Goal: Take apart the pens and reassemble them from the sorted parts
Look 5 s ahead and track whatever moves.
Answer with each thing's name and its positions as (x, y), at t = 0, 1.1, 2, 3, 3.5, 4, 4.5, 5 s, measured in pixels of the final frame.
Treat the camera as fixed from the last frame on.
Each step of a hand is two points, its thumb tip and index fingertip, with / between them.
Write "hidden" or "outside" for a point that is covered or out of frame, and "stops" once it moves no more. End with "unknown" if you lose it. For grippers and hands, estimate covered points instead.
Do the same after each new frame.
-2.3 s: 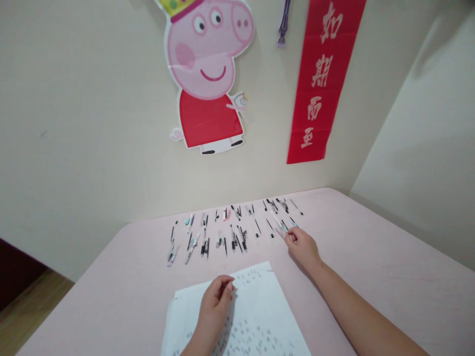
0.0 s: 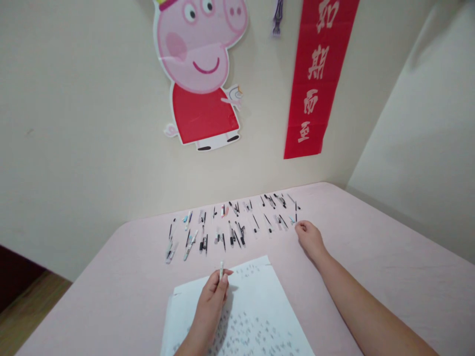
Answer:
white pen barrel: (221, 278) (233, 283) (235, 283) (232, 283) (233, 283) (234, 281) (228, 277) (231, 278)
black ink refill: (296, 213) (265, 247) (266, 251) (241, 272) (241, 272) (242, 270) (237, 266) (239, 267)
small clear pen tip: hidden hidden hidden hidden hidden (291, 224) (267, 233) (247, 262)
left hand: (229, 273)/(231, 274) (240, 283)/(243, 280) (239, 283)/(245, 283) (237, 282)/(242, 280) (238, 281)/(242, 280) (238, 281)/(242, 280) (232, 278)/(237, 273) (231, 280)/(236, 275)
right hand: (296, 226)/(294, 228) (252, 258)/(252, 261) (251, 263)/(250, 268) (290, 228)/(286, 221) (295, 224)/(290, 220) (294, 225)/(289, 225) (269, 237)/(265, 231) (246, 264)/(246, 264)

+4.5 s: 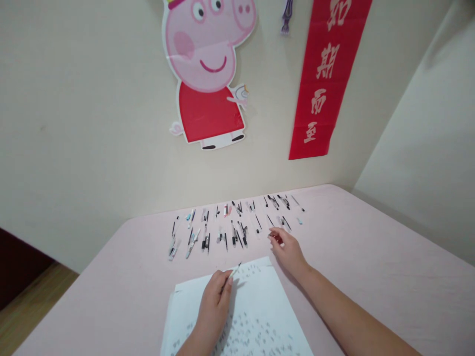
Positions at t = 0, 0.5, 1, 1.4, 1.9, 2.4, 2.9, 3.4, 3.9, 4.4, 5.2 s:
white pen barrel: (229, 277) (232, 278) (235, 278) (238, 278) stops
small clear pen tip: (269, 234) (249, 263) (247, 267) (245, 271) (246, 273) stops
left hand: (233, 278)/(238, 273) (232, 280)/(237, 275) (233, 283)/(238, 278) (234, 282)/(240, 278) (235, 284)/(241, 279) (234, 285)/(240, 280) (234, 285)/(241, 279) (234, 285)/(241, 280) (234, 285)/(241, 282) stops
right hand: (272, 238)/(268, 232) (248, 264)/(248, 265) (246, 269)/(247, 268) (247, 273)/(246, 273) (247, 272)/(249, 276) (248, 275)/(249, 278) (248, 274)/(249, 278) (247, 274)/(249, 279) (247, 274)/(249, 279) (247, 272)/(252, 281) (248, 273)/(253, 281)

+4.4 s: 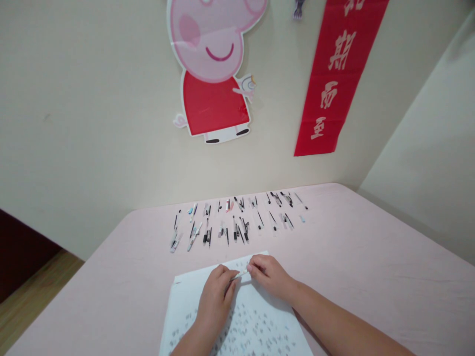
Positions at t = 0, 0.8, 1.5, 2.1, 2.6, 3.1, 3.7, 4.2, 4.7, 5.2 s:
white pen barrel: (240, 275) (241, 275) (242, 270) (242, 270) (241, 270) (241, 270) (234, 262) (248, 272) (271, 250) (265, 260)
left hand: (235, 279)/(241, 278) (236, 280)/(242, 279) (236, 280)/(239, 275) (235, 278)/(237, 279) (234, 277)/(237, 278) (234, 277)/(238, 278) (231, 273)/(232, 281) (244, 285)/(245, 283) (242, 287)/(249, 281) (243, 293)/(252, 285)
right hand: (248, 267)/(253, 276) (249, 268)/(254, 277) (252, 257)/(257, 267) (252, 254)/(260, 267) (251, 257)/(255, 262) (252, 256)/(257, 263) (255, 258)/(250, 249) (252, 269)/(240, 261) (255, 254)/(251, 262) (254, 273)/(251, 274)

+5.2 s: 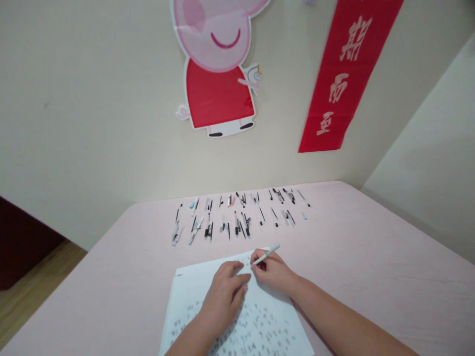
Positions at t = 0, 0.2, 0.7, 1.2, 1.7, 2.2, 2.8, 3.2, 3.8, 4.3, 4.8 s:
white pen barrel: (266, 255) (265, 255) (264, 257) (264, 257) (265, 256) (279, 251) (307, 229) (302, 222) (300, 223) (264, 257) (261, 259)
light blue pen cap: (305, 216) (305, 216) (305, 216) (305, 216) (305, 216) (305, 216) hidden hidden (302, 210) (243, 246) (234, 260)
left hand: (244, 287)/(253, 279) (244, 287)/(253, 279) (243, 287)/(253, 279) (243, 286)/(253, 279) (243, 286)/(253, 278) (243, 286)/(253, 278) (243, 286)/(252, 279) (243, 286)/(252, 279) (241, 280)/(247, 273) (237, 271)/(237, 256) (234, 263)/(233, 261)
right hand: (256, 268)/(252, 269) (256, 268)/(252, 270) (256, 267)/(253, 270) (257, 267)/(253, 270) (259, 268)/(254, 271) (263, 246)/(257, 244) (302, 220)/(299, 214) (301, 219)/(295, 213) (300, 218)/(296, 209) (248, 249)/(241, 244) (244, 255)/(235, 254)

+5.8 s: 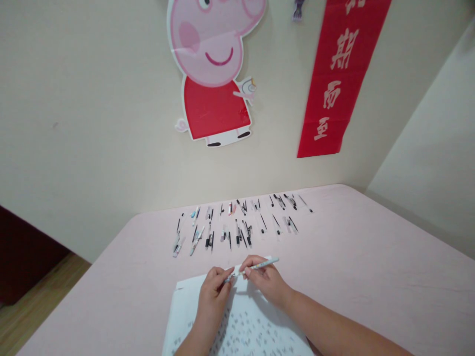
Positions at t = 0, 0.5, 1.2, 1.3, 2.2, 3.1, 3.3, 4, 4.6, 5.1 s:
white pen barrel: (261, 265) (254, 262) (245, 262) (244, 263) (305, 216) (310, 206) stops
light blue pen cap: (230, 278) (233, 279) (229, 278) (228, 278) (296, 208) (303, 200) (302, 196) stops
right hand: (243, 268)/(241, 274) (239, 270)/(244, 273) (254, 248)/(257, 252) (257, 245)/(260, 249) (313, 222)/(312, 227) (322, 214)/(321, 216) (317, 212)/(316, 212) (317, 211)/(316, 211) (298, 206)/(294, 201) (287, 203)/(283, 198)

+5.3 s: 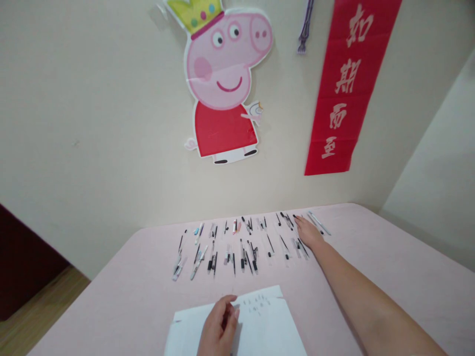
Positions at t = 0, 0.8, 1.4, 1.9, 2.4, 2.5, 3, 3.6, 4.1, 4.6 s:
clear pen barrel with black ends: (298, 222) (311, 247) (319, 257) (320, 257) (255, 284) (246, 301) (239, 315) (233, 328) (231, 330) (226, 327)
left hand: (238, 307)/(237, 301) (240, 313)/(239, 305) (240, 314)/(240, 307) (240, 315)/(240, 308) (242, 314)/(242, 306) (239, 312)/(241, 299) (231, 303)/(236, 303) (231, 303)/(237, 307) (230, 303)/(236, 305) (227, 301)/(235, 303)
right hand: (299, 225)/(294, 219) (320, 259)/(308, 247) (317, 257)/(317, 255) (317, 255)/(317, 261) (267, 296)/(266, 301) (260, 309)/(257, 313) (280, 275)/(274, 270) (330, 255)/(329, 255) (325, 257)/(330, 264) (329, 261)/(330, 264)

